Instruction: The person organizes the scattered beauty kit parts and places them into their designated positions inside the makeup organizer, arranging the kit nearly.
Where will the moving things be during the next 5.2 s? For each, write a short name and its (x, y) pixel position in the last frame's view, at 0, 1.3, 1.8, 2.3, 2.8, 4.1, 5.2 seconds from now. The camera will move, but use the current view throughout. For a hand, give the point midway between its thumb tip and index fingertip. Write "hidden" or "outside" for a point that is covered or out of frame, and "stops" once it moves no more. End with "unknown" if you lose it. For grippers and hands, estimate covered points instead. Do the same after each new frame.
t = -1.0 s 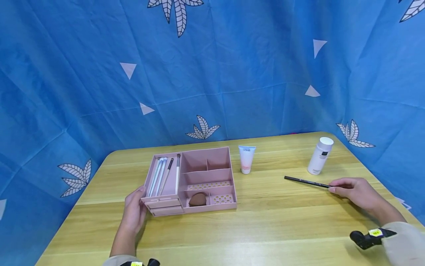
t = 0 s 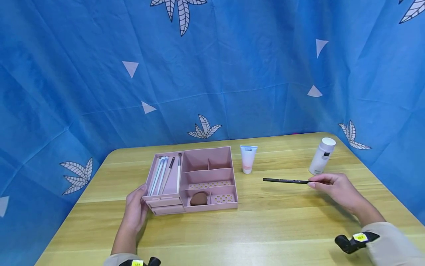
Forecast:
black makeup pencil: (288, 181) (238, 177) (216, 180) (208, 182) (210, 183) (209, 185) hidden
right hand: (309, 181) (259, 176) (237, 178) (227, 178) (220, 179) stops

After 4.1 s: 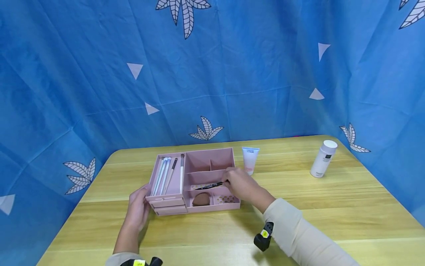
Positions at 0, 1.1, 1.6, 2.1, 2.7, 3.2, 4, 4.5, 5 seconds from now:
white and pink cream tube: (250, 160) (250, 160) (250, 160) (250, 160) (250, 160) (250, 161) (249, 161) (249, 153) (246, 148)
right hand: (224, 182) (224, 181) (224, 174) (238, 151) (256, 143) (254, 152) (254, 154) (253, 145) (250, 139)

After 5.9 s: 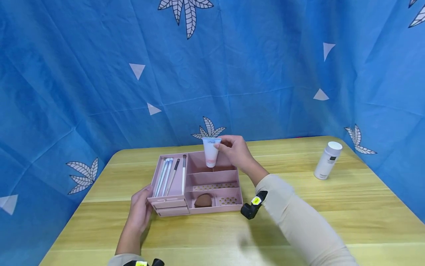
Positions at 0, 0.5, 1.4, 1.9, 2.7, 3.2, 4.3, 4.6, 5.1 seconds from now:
white and pink cream tube: (211, 151) (202, 159) (197, 165) stops
right hand: (216, 143) (206, 152) (201, 162) (201, 162) (230, 147) (255, 137) (319, 121) (330, 125) (333, 137)

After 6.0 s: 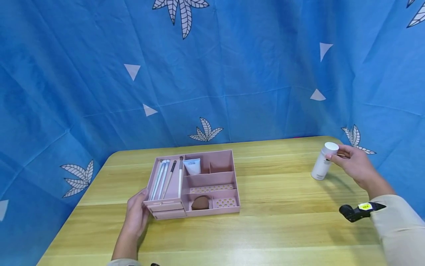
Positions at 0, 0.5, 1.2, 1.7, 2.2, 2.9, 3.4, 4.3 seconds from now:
white cosmetic bottle: (325, 161) (324, 161) (309, 155) (290, 152) (262, 151) (229, 154) (220, 154) (215, 159)
right hand: (328, 149) (327, 149) (314, 141) (295, 139) (265, 138) (231, 141) (221, 141) (216, 149)

